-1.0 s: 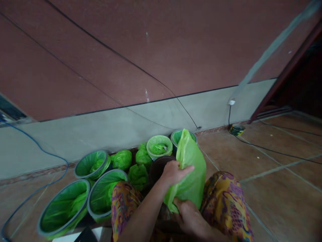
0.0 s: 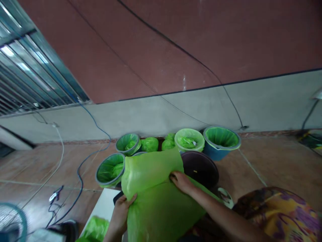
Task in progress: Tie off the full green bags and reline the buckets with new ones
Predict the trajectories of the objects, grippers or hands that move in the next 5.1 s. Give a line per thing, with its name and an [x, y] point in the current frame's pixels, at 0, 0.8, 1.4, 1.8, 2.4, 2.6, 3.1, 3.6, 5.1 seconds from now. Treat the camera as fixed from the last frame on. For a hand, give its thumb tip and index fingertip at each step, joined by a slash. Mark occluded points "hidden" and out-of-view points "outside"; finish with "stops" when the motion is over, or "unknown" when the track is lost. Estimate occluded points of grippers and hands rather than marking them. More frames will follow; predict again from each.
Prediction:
green plastic bin liner: [157, 194] [166, 182] [236, 174] [258, 156] [247, 146] [243, 145] [247, 142] [286, 152] [241, 166]
left hand: [139, 194]/[138, 192] [138, 181]/[137, 182] [183, 146]/[173, 134] [188, 139]/[183, 127] [188, 144]/[191, 132] [185, 141]/[191, 132] [181, 142]/[182, 142] [177, 130]/[178, 133] [189, 142]/[186, 137]
right hand: [172, 178]/[170, 177] [192, 163]/[188, 158] outside outside unknown

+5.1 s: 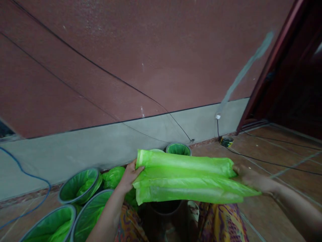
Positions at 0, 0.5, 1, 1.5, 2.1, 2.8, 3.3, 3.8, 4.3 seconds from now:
green plastic bin liner: [186, 177] [188, 172] [191, 169] [177, 173] [162, 191] [165, 188] [164, 185] [166, 182] [166, 184]
left hand: [147, 167]/[146, 161] [146, 174]/[149, 166] unknown
right hand: [228, 183]/[228, 183] [227, 172]/[226, 172] [236, 172]/[232, 170] [215, 180]/[213, 183] [189, 181]/[182, 178] [167, 184]/[165, 181] [176, 177]/[175, 179] [165, 177]/[164, 179] [175, 165]/[175, 167]

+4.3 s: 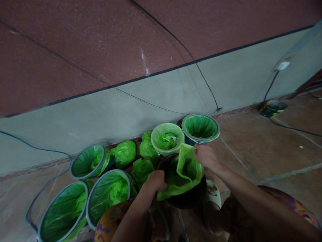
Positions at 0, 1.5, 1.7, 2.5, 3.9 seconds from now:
green plastic bin liner: [182, 175] [184, 184] [184, 185] [185, 183] [184, 188]
left hand: [164, 186]/[164, 178] [158, 161]/[159, 164] [159, 161]/[160, 162] [159, 165]/[159, 167] [176, 163]/[177, 158]
right hand: [195, 150]/[194, 151] [191, 162]/[189, 163] [192, 160]/[188, 159] [186, 153]/[186, 152] unknown

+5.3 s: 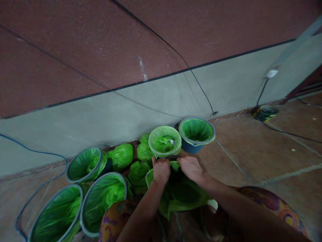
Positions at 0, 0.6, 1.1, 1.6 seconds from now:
green plastic bin liner: [181, 192] [185, 189] [185, 190] [185, 186]
left hand: [167, 163]/[169, 165] [165, 161]/[167, 164] [168, 162]/[170, 165] [162, 161]/[163, 163]

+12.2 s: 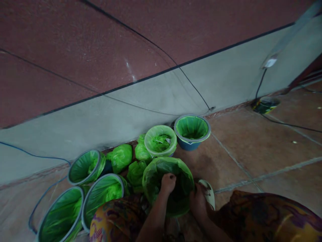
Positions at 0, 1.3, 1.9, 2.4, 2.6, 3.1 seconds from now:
left hand: [174, 177]/[176, 178] [167, 174]/[170, 176] [162, 160]/[163, 161] [160, 162]/[161, 158] [164, 165]/[162, 155] [167, 164]/[168, 167]

